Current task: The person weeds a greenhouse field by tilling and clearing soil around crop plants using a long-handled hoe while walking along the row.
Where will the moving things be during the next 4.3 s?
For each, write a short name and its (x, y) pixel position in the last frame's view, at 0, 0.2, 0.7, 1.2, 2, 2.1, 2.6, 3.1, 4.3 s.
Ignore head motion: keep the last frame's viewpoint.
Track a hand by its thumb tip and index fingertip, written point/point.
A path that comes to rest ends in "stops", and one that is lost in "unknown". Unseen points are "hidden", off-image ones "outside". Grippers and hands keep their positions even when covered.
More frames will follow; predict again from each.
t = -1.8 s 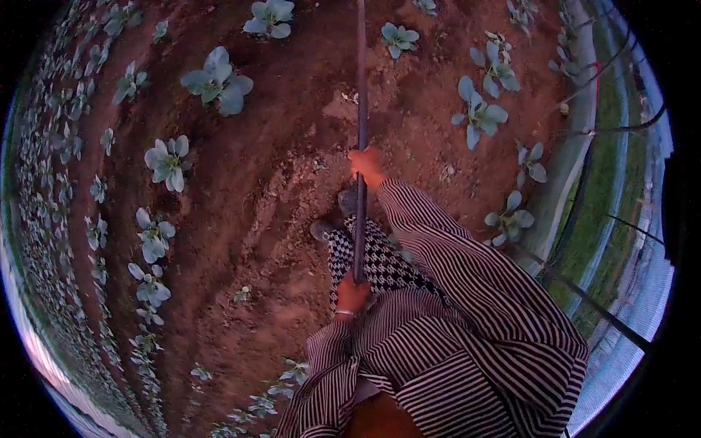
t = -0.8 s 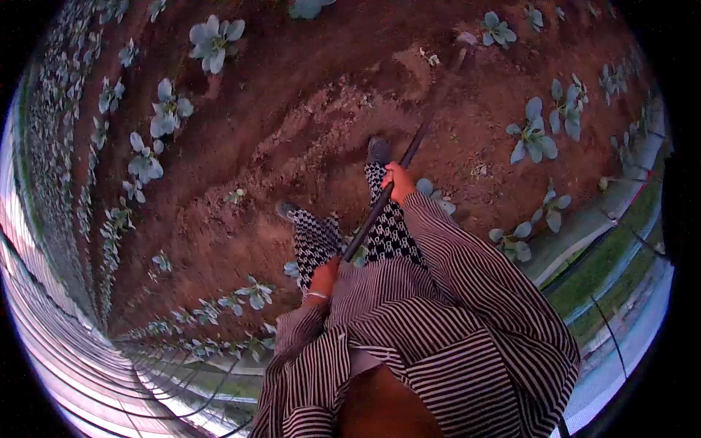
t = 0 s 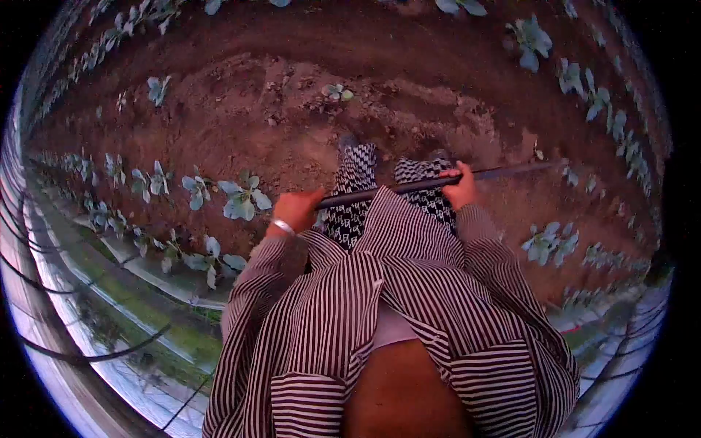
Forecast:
long-handled hoe: (444, 181) (415, 158) (326, 138) (192, 135) (151, 157) (154, 151) (247, 100) (250, 119) (257, 129)
left hand: (311, 210)/(315, 200) (263, 199)/(263, 190) (212, 216)/(209, 213) (128, 187)/(126, 179) (100, 159)/(103, 151) (101, 167)/(102, 159) (132, 131)/(137, 122) (156, 133)/(159, 129) (144, 131)/(151, 121)
right hand: (461, 162)/(462, 173) (424, 148)/(430, 155) (358, 123)/(358, 121) (247, 101)/(251, 110) (182, 154)/(187, 142) (167, 142)/(174, 138) (186, 96)/(185, 100) (211, 110)/(208, 118) (203, 111)/(195, 120)

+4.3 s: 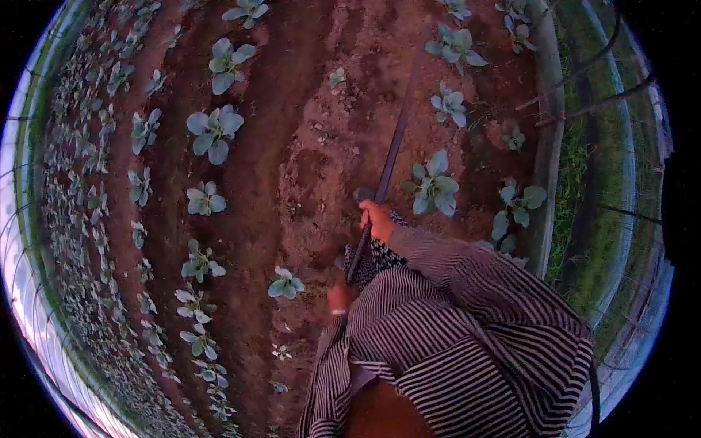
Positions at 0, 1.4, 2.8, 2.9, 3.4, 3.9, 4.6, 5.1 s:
long-handled hoe: (393, 151) (370, 143) (367, 148) (366, 155) (353, 144) (344, 241) (333, 238) (329, 258)
left hand: (353, 287)/(345, 278) (359, 313)/(354, 310) (386, 269)/(375, 264) (375, 276)/(365, 272) (375, 288)/(366, 282) (372, 340)/(365, 335) (359, 328)/(349, 322) (342, 357)/(335, 352)
right hand: (362, 204)/(368, 213) (355, 181)/(364, 188) (364, 188)/(369, 191) (357, 192)/(366, 194) (343, 175)/(354, 179) (339, 259)/(345, 262) (332, 246)/(339, 250) (323, 276)/(334, 279)

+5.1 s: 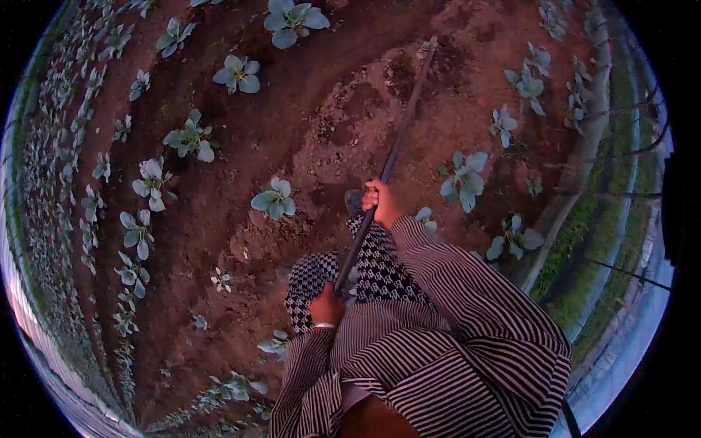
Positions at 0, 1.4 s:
long-handled hoe: (391, 162) (282, 277)
left hand: (339, 298)/(332, 289) (260, 377)/(254, 368)
right hand: (370, 182)/(380, 192) (266, 296)/(268, 300)

